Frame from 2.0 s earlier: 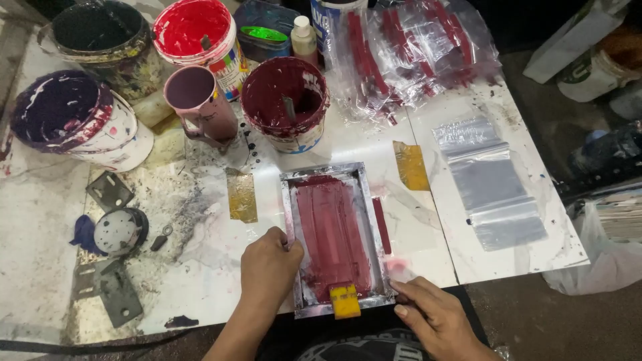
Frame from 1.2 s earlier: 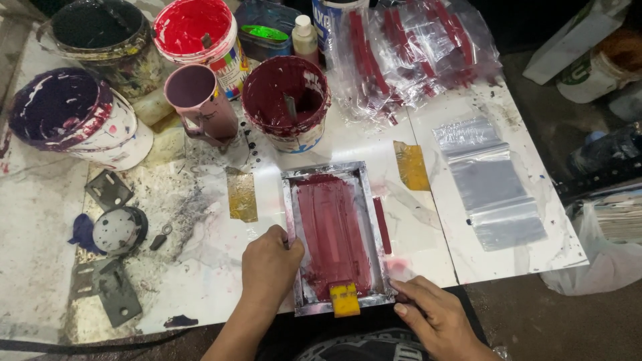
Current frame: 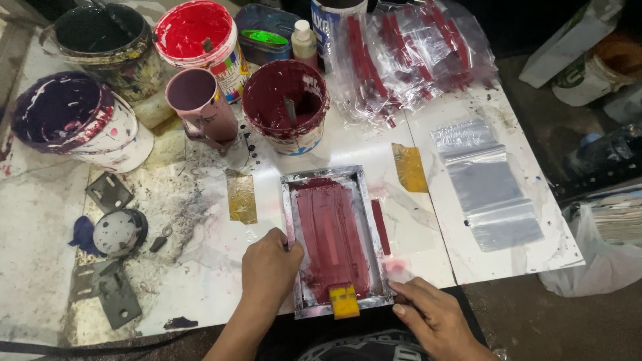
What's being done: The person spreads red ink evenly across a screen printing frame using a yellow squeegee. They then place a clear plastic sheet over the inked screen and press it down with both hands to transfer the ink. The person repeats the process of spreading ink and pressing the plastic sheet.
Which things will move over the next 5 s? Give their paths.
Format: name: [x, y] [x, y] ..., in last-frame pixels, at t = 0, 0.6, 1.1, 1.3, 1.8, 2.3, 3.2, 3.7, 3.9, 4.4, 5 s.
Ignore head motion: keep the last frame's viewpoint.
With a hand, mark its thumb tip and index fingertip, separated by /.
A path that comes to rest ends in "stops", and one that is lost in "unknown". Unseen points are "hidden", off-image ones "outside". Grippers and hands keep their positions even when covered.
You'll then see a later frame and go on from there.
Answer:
yellow squeegee: [344, 302] [344, 302] [344, 302] [344, 302] [344, 279] [318, 179] [332, 209] [323, 185] [324, 191] [316, 185] [338, 296]
left hand: [294, 246]/[286, 251] [296, 244]/[286, 250] [308, 254]/[289, 226] [325, 285]/[294, 238] [322, 310]/[294, 244] [323, 315]/[294, 243] stops
right hand: [397, 307]/[391, 280] [390, 304]/[386, 285] [389, 305]/[385, 287] [367, 318]/[366, 289] [340, 286]/[337, 283] [325, 181]/[326, 178] [335, 213]/[327, 207] [320, 186]/[325, 188] [324, 193]/[329, 192] [315, 188]/[318, 185] [348, 303]/[339, 301]

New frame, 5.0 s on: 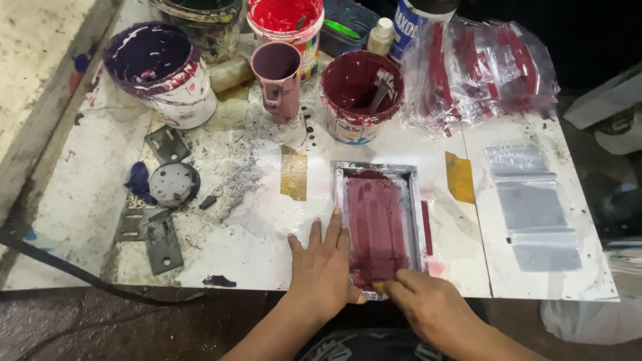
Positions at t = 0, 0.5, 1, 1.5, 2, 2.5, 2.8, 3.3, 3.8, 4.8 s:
yellow squeegee: [381, 287] [378, 185] [377, 188] [374, 207] [384, 259] [381, 182] [389, 289] [382, 196] [375, 200] [386, 286]
right hand: [394, 294]/[385, 290] [383, 187]/[379, 183] [384, 193]/[380, 182] [372, 213]/[378, 212] [392, 261]/[390, 261] [385, 181]/[387, 177] [391, 293]/[389, 288] [388, 198]/[382, 192] [379, 202]/[375, 199] [381, 286]/[393, 290]

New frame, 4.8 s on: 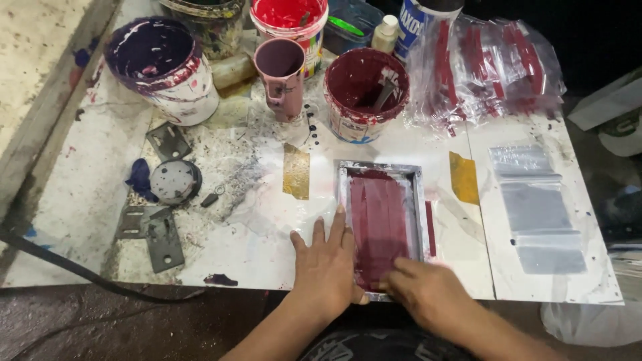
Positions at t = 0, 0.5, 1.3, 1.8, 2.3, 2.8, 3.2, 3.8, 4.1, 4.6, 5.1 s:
yellow squeegee: [388, 287] [368, 183] [391, 266] [380, 189] [384, 288] [378, 174] [379, 279] [382, 294] [388, 292] stops
left hand: [366, 300]/[347, 233] [367, 303]/[346, 227] [366, 303]/[346, 231] [366, 302]/[347, 230] [366, 300]/[346, 231] [367, 303]/[346, 230] [365, 299]/[347, 229] [365, 297]/[347, 228] [358, 272]/[345, 228] [345, 239]/[330, 220] [354, 227]/[336, 224]
right hand: [383, 287]/[396, 291] [367, 185]/[367, 183] [393, 267]/[390, 263] [380, 190]/[376, 185] [390, 295]/[385, 286] [381, 175]/[377, 171] [381, 289]/[379, 278] [385, 306]/[381, 289] [419, 302]/[419, 277] [484, 260]/[484, 244] [476, 257]/[477, 243]

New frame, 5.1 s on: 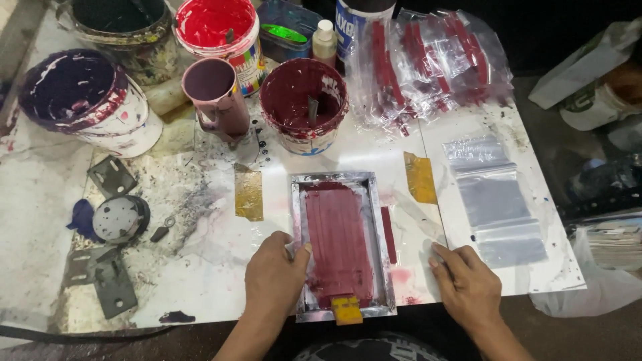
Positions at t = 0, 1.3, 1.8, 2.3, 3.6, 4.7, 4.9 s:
metal screen printing frame with red ink: [340, 246] [340, 246] [339, 246] [270, 245] [283, 251] stops
left hand: [307, 245]/[292, 243] [305, 248]/[292, 254] [298, 244]/[291, 257] [224, 250]/[219, 260] [239, 257]/[234, 263] [245, 254]/[238, 256] [245, 254]/[238, 258]
right hand: [435, 260]/[435, 245] [431, 258]/[433, 246] [432, 258]/[433, 247] [437, 260]/[439, 244] [351, 326]/[342, 300] stops

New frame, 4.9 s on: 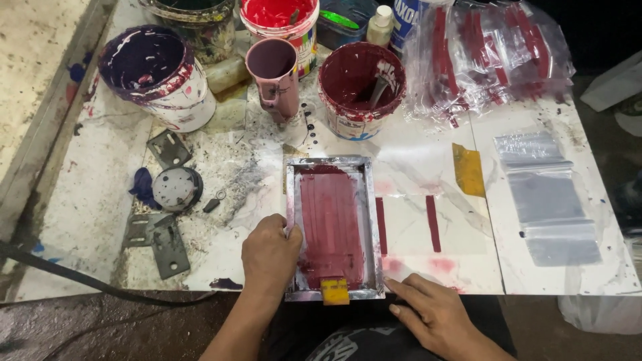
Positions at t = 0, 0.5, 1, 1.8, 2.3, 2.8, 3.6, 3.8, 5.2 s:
yellow squeegee: [335, 291] [335, 291] [335, 291] [335, 291] [335, 291] [335, 291] [335, 291] [335, 291] [314, 271]
left hand: [293, 229]/[285, 233] [292, 230]/[286, 236] [292, 231]/[286, 242] [292, 231]/[284, 243] [293, 230]/[285, 243] [293, 230]/[284, 243] [296, 229]/[286, 205] [291, 243]/[281, 218] [318, 298]/[293, 234]
right hand: [392, 305]/[386, 277] [392, 307]/[386, 282] [392, 306]/[386, 281] [391, 307]/[384, 281] [390, 306]/[384, 281] [390, 305]/[385, 281] [391, 306]/[379, 280] [373, 305]/[366, 279] [341, 276]/[323, 265]

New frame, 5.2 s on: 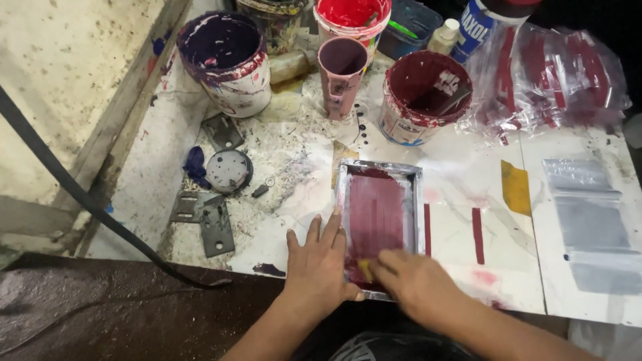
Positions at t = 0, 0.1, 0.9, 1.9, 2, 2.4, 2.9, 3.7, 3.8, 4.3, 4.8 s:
yellow squeegee: [367, 269] [372, 287] [374, 190] [376, 287] [379, 280] [376, 186] [372, 182] [372, 231] [372, 267] [383, 200] [373, 186]
right hand: [388, 278]/[372, 264] [387, 294]/[381, 292] [375, 193]/[379, 187] [394, 294]/[383, 287] [389, 280]/[394, 286] [380, 187]/[379, 183] [377, 183]/[378, 181] [371, 234]/[376, 229] [384, 276]/[376, 268] [390, 197]/[389, 200] [374, 185]/[376, 185]

